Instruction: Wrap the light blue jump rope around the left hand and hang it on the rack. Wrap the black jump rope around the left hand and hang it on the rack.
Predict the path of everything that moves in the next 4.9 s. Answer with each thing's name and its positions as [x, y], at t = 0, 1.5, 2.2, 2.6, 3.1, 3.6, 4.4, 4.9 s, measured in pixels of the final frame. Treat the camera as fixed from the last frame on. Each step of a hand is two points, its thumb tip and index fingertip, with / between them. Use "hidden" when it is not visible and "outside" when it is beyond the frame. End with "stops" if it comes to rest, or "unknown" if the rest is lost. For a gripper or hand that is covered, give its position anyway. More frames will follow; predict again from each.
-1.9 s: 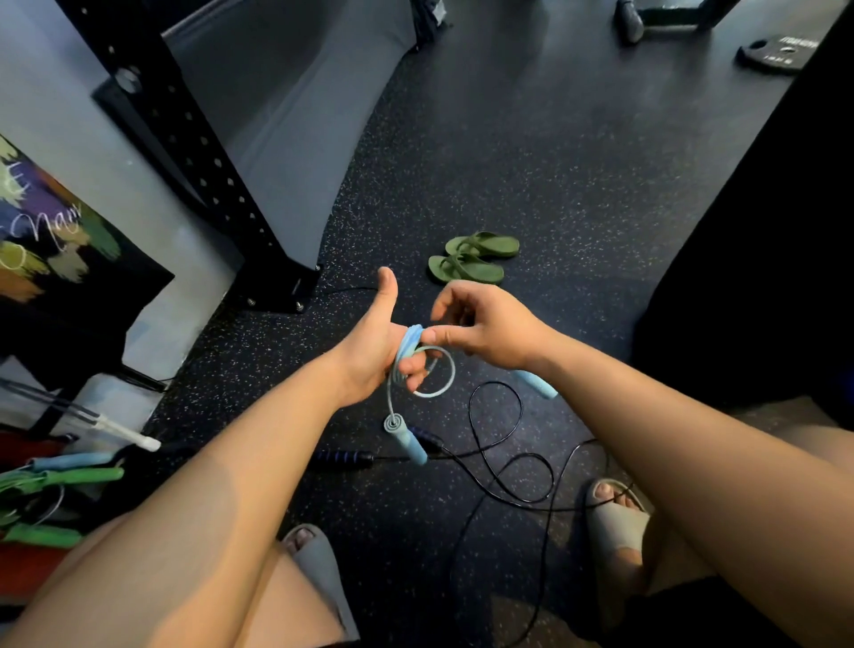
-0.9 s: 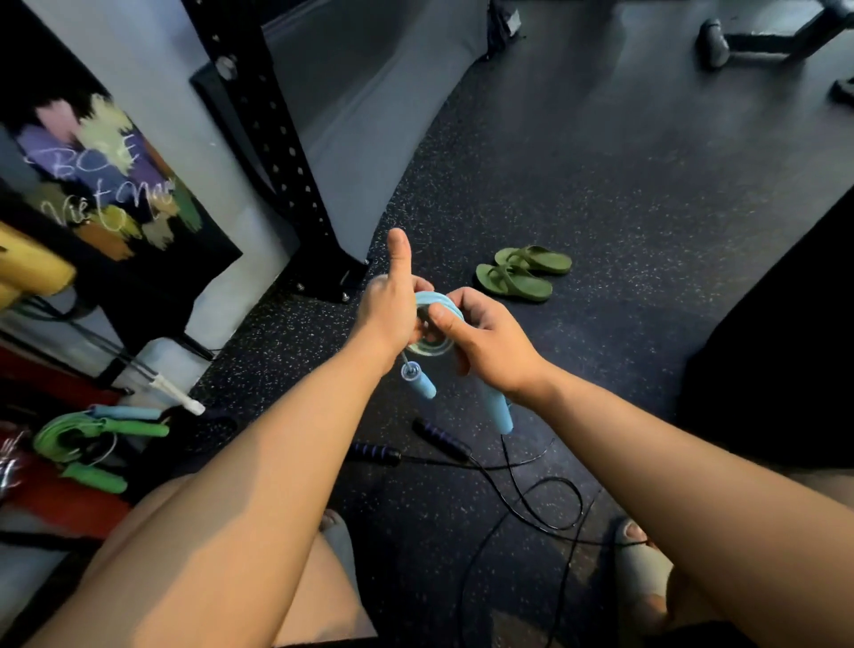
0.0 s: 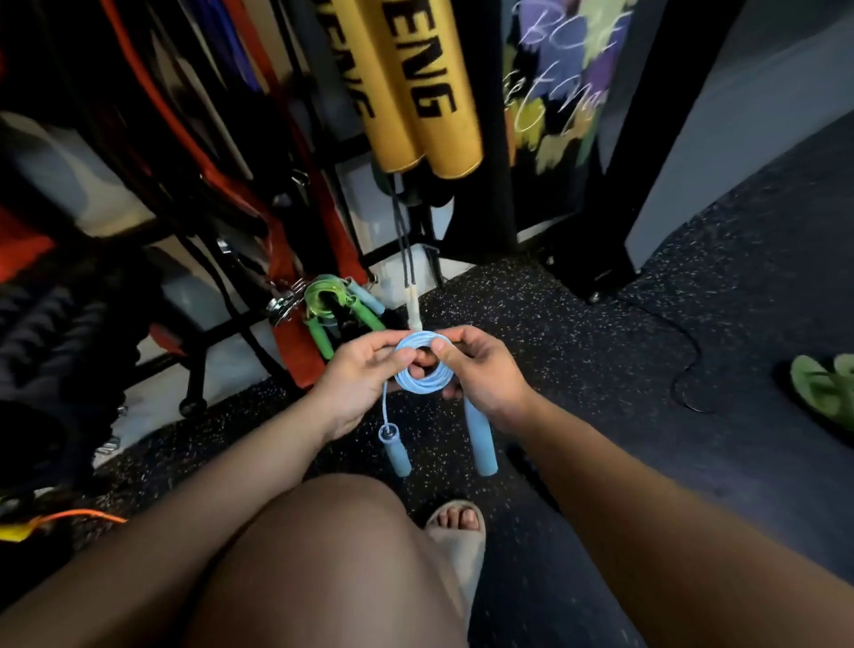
light blue jump rope: [423, 363] [339, 313] [354, 309] stops
black jump rope: [531, 478] [531, 478] [531, 478] [531, 478] [531, 478] [724, 644] [767, 646] outside
left hand: [406, 355]/[414, 340] [311, 314]/[307, 321] [394, 326]/[390, 324] [628, 433]/[614, 431] [659, 570]/[653, 561] [616, 555]/[622, 539] [727, 527]/[729, 555] outside
right hand: [434, 343]/[429, 347] [334, 290]/[345, 289] [473, 366]/[477, 378] [664, 481]/[663, 495] [717, 610]/[717, 622] [655, 603]/[656, 581] [809, 576]/[785, 573] outside

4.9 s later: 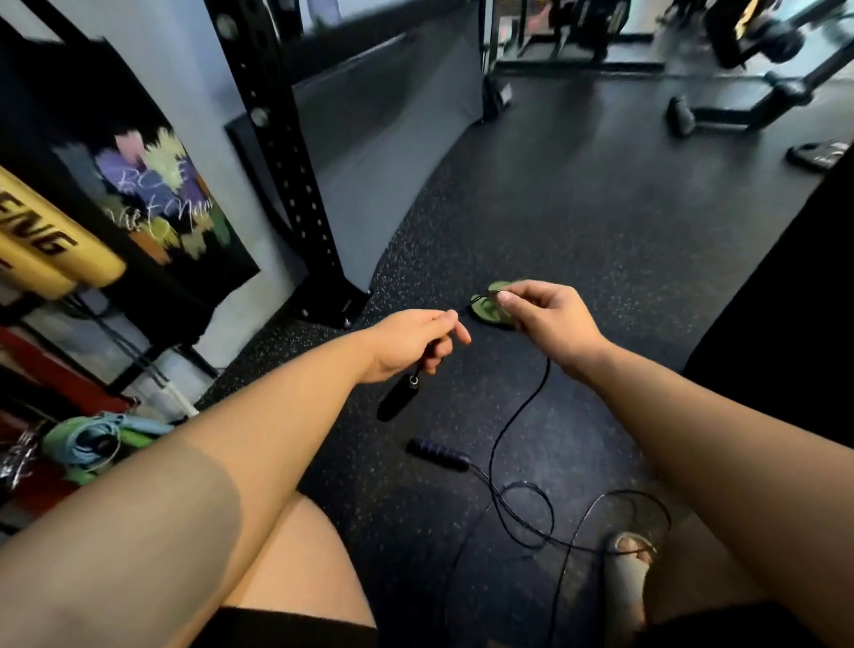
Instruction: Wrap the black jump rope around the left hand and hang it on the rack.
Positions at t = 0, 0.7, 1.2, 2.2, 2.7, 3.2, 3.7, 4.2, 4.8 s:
black jump rope: [499, 448] [512, 412] [511, 406] [495, 382] [464, 352] [489, 366] [477, 324] [477, 351] [472, 313]
left hand: [454, 317]/[467, 345] [431, 239]/[519, 303] [365, 223]/[462, 247] [403, 226]/[516, 276] [409, 243]/[484, 290] [465, 257]/[520, 365] [394, 227]/[505, 264] [480, 262]/[518, 367] [403, 225]/[516, 284]
right hand: [500, 295]/[493, 298] [502, 311]/[494, 320] [475, 350]/[481, 372] [502, 319]/[496, 346] [473, 352]/[479, 368] [506, 323]/[516, 325] [487, 349]/[481, 372] [492, 341]/[496, 339] [506, 321]/[501, 344]

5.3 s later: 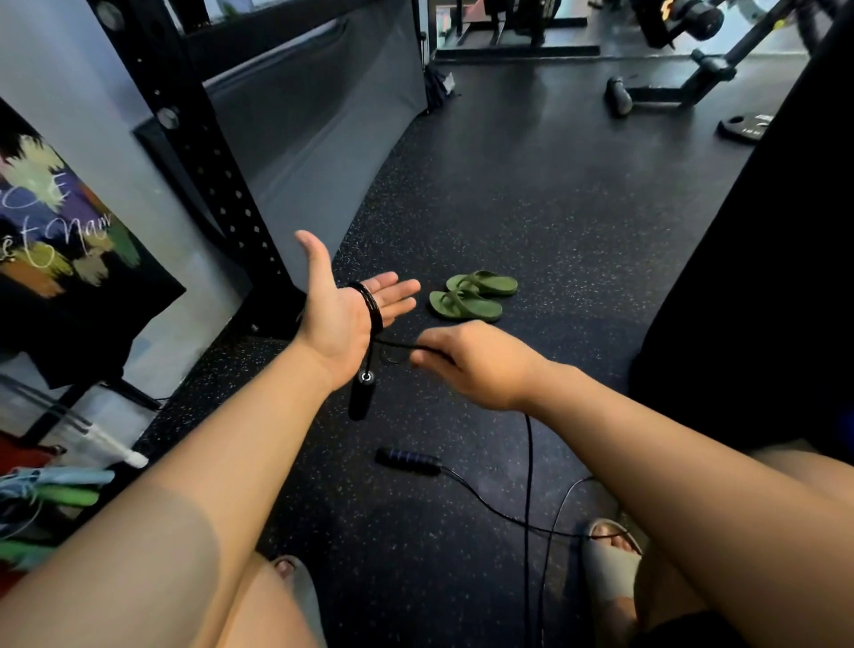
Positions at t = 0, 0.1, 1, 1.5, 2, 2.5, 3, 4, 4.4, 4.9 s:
black jump rope: [372, 323] [386, 335] [396, 312] [405, 337] [433, 352] [380, 295] [423, 367] [392, 306] [422, 368] [425, 357]
left hand: [307, 241]/[404, 284] [337, 246]/[431, 312] [280, 236]/[421, 276] [360, 259]/[456, 326] [372, 248]/[472, 352] [281, 233]/[406, 255] [397, 273]/[468, 379] [328, 247]/[430, 281] [413, 279]/[458, 388] [379, 257]/[460, 366]
right hand: [415, 354]/[425, 361] [416, 343]/[421, 340] [428, 343]/[430, 384] [419, 344]/[436, 354] [456, 312]/[473, 337] [420, 367]/[444, 401] [433, 331]/[463, 346] [421, 369]/[431, 396] [443, 340]/[453, 340] [447, 324]/[456, 357]

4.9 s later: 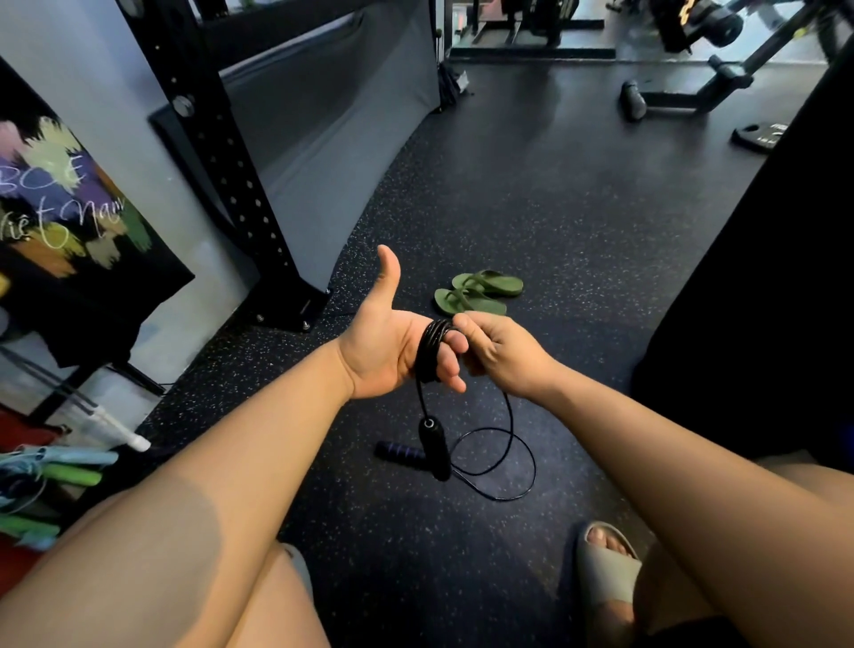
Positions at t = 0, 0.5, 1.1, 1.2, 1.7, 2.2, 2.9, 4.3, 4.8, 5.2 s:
black jump rope: [430, 350] [397, 293] [422, 367] [431, 369] [401, 294] [409, 339] [412, 304] [416, 315] [372, 289] [414, 354]
left hand: [389, 250]/[464, 360] [313, 231]/[431, 267] [423, 275]/[453, 394] [422, 270]/[460, 396] [310, 224]/[434, 269] [393, 258]/[448, 352] [325, 231]/[443, 278] [327, 228]/[450, 304] [292, 228]/[400, 256] [403, 270]/[452, 374]
right hand: [452, 319]/[460, 352] [430, 373]/[430, 399] [443, 337]/[462, 345] [447, 328]/[468, 337] [439, 358]/[445, 390] [438, 327]/[454, 351] [436, 343]/[441, 378] [445, 336]/[445, 372] [420, 372]/[425, 404] [432, 332]/[449, 355]

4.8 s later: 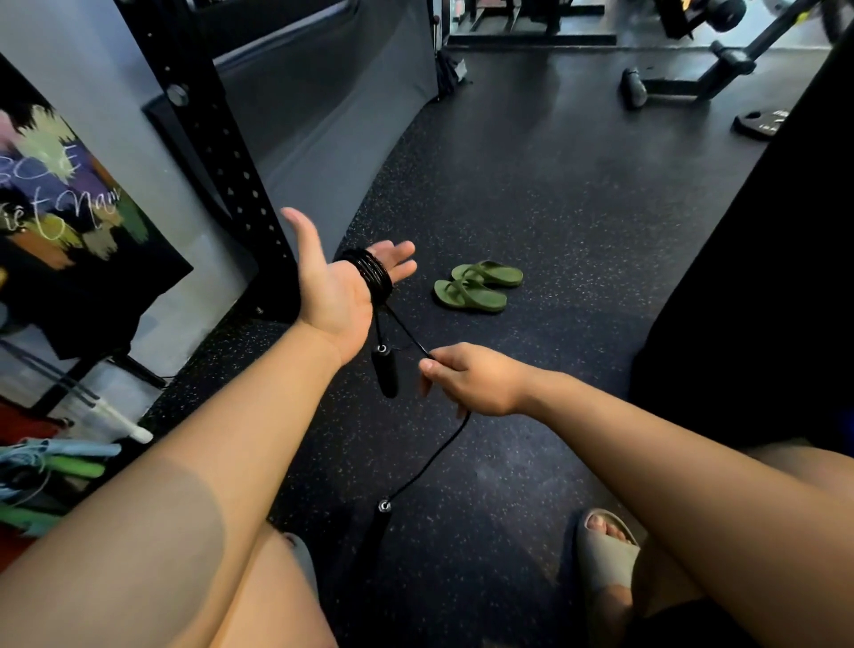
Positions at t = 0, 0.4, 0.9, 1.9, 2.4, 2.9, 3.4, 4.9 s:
black jump rope: [371, 278] [414, 342] [447, 341] [409, 313] [427, 377] [406, 295] [413, 303] [412, 338]
left hand: [290, 216]/[399, 244] [402, 258]/[452, 362] [382, 234]/[468, 349] [387, 235]/[455, 315] [433, 260]/[432, 390] [316, 201]/[426, 290] [345, 206]/[443, 299] [427, 251]/[437, 337]
right hand: [421, 361]/[425, 393] [432, 321]/[449, 343] [456, 296]/[466, 346] [434, 348]/[433, 351] [430, 347]/[458, 341] [446, 320]/[440, 358] [441, 313]/[433, 341] [430, 350]/[433, 354]

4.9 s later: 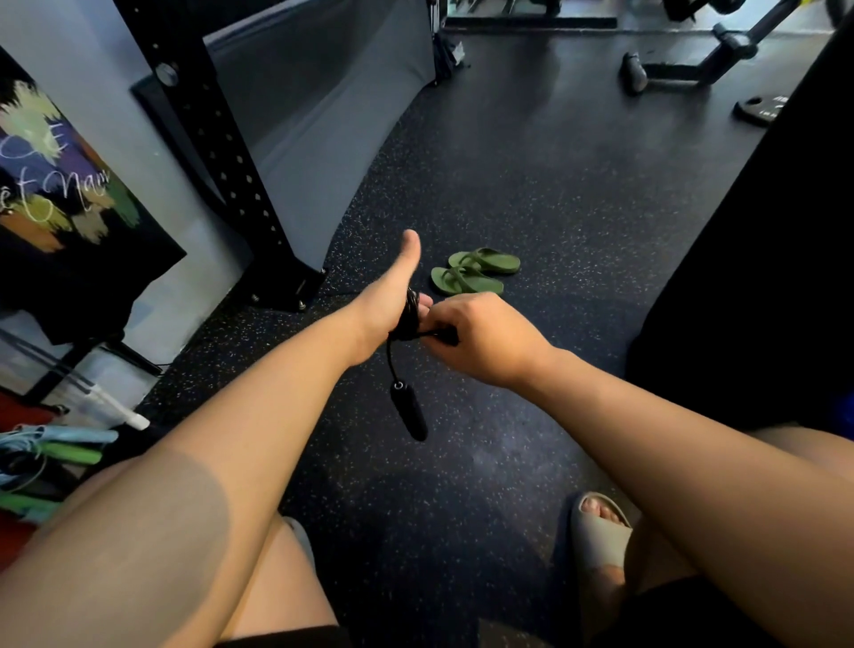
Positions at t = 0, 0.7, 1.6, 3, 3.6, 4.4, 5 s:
black jump rope: [408, 321] [404, 343] [421, 363] [217, 329] [75, 448] [17, 464] [8, 464]
left hand: [424, 232]/[434, 321] [426, 256]/[438, 345] [438, 270]/[445, 362] [204, 329]/[218, 306] [57, 460]/[47, 434] outside outside
right hand: [426, 333]/[429, 337] [421, 364]/[432, 352] [410, 350]/[424, 322] [222, 315]/[225, 308] [81, 434]/[80, 429] [28, 445]/[21, 441] [10, 447]/[26, 440]

